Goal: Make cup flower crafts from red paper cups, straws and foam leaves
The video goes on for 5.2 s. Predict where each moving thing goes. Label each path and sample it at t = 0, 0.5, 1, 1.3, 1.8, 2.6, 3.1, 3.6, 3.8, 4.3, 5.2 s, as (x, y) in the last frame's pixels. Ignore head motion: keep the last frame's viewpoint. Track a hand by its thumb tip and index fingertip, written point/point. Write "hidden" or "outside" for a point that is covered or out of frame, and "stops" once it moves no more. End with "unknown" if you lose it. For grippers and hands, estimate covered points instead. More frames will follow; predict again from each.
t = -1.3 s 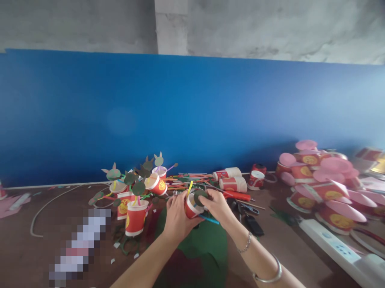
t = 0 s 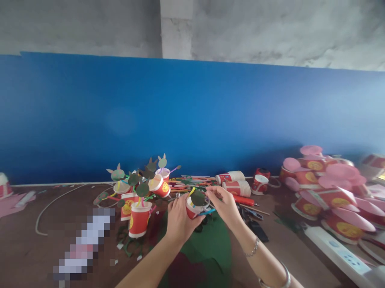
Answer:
red paper cup with blue and yellow straws and a round foam leaf: (194, 207) (192, 206) (187, 207) (183, 206) stops
red paper cup with a dark green eared foam cutout: (159, 186) (159, 186) (164, 185) (169, 188) (173, 188) (175, 188) (172, 186) stops
left hand: (200, 216)/(190, 195) (200, 219)/(185, 194) (178, 204)/(182, 195) (158, 172)/(153, 166) (168, 170)/(168, 171) (169, 170)/(172, 170) (166, 169)/(167, 168) (166, 167)/(169, 169) (167, 167)/(170, 169) (165, 168)/(167, 165) (161, 169)/(161, 165)
right hand: (208, 191)/(206, 191) (183, 187)/(178, 179) (184, 180)/(180, 180) (189, 182)/(185, 181) (187, 173)/(183, 170) (179, 170)/(175, 170) (177, 168)/(172, 170) (173, 168)/(173, 173) (174, 168)/(173, 173) (174, 166)/(171, 166) (190, 176)/(192, 185)

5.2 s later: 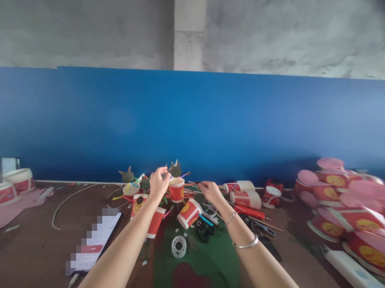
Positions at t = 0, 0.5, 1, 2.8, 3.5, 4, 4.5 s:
red paper cup with blue and yellow straws and a round foam leaf: (189, 214) (189, 214) (189, 214) hidden (191, 217) (195, 222) (198, 229)
left hand: (168, 174)/(168, 170) (172, 173)/(172, 173) (174, 172)/(175, 173) (177, 187)/(179, 181) (199, 216)/(192, 204) (204, 231)/(196, 209) (206, 234)/(199, 213)
right hand: (198, 183)/(199, 192) (187, 175)/(188, 184) (183, 174)/(183, 178) unknown

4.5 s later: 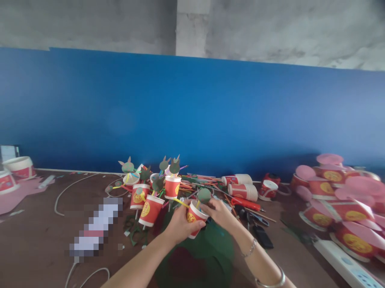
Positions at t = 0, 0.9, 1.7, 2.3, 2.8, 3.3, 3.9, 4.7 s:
red paper cup with blue and yellow straws and a round foam leaf: (196, 218) (192, 235) (180, 225) (181, 231) (183, 233) (179, 228) (201, 264) (190, 248)
left hand: (204, 223)/(197, 203) (191, 204)/(191, 206) (178, 194)/(178, 196) (183, 200)/(182, 202) (184, 202)/(182, 203) (178, 195)/(177, 200) (205, 226)/(202, 224) (192, 207)/(197, 196)
right hand: (198, 206)/(202, 213) (197, 209)/(204, 220) (203, 218)/(199, 215) (195, 217)/(193, 216) (191, 220)/(192, 219) (197, 213)/(200, 221) (211, 206)/(206, 206) (203, 208)/(204, 211)

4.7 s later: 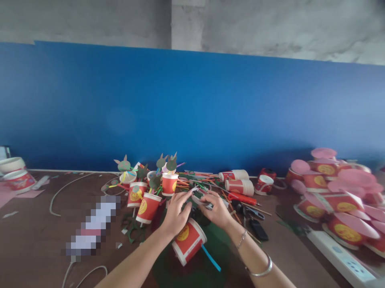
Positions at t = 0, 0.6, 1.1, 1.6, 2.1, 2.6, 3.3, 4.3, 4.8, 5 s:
left hand: (189, 203)/(194, 193) (188, 203)/(191, 200) (192, 205)/(193, 204) (191, 204)/(192, 206) (191, 203)/(192, 205) (186, 197)/(187, 199) (178, 217)/(184, 206) (185, 210)/(190, 197) (193, 207)/(191, 200) (195, 209)/(192, 204)
right hand: (200, 204)/(201, 207) (198, 203)/(197, 208) (196, 203)/(194, 210) (196, 204)/(195, 213) (196, 202)/(200, 215) (206, 202)/(206, 211) (199, 203)/(194, 203) (193, 208)/(190, 208) (195, 200)/(194, 199) (196, 202)/(195, 204)

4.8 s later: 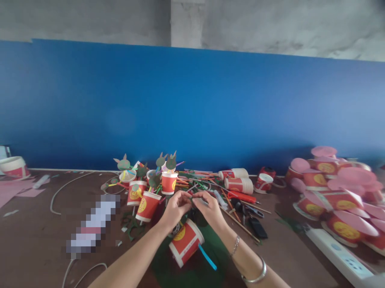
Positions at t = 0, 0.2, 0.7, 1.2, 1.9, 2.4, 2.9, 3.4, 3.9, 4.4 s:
left hand: (192, 205)/(190, 198) (194, 207)/(192, 202) (193, 204)/(191, 194) (188, 200)/(182, 186) (189, 201)/(184, 187) (192, 205)/(193, 205) (190, 200)/(189, 205) (190, 200)/(192, 204) stops

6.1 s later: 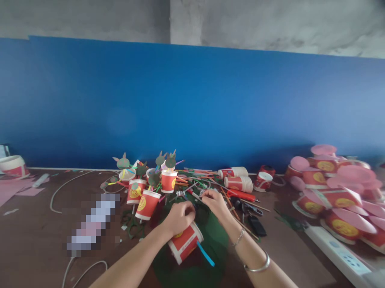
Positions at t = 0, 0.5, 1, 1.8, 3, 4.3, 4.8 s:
red paper cup with blue and yellow straws and a round foam leaf: (185, 242) (185, 240) (185, 239) (188, 244) (182, 257) stops
thin white tape roll: hidden hidden hidden hidden (205, 195) (200, 190) (197, 191)
left hand: (193, 213)/(195, 215) (193, 209)/(191, 202) (193, 208)/(190, 201) (193, 209)/(194, 205) (187, 197)/(184, 207) (192, 203)/(200, 196) (191, 200)/(194, 197)
right hand: (204, 199)/(202, 200) (201, 199)/(200, 201) (200, 199)/(200, 201) (195, 202)/(197, 195) (209, 201)/(205, 197) (200, 198)/(198, 200) (198, 198)/(194, 200)

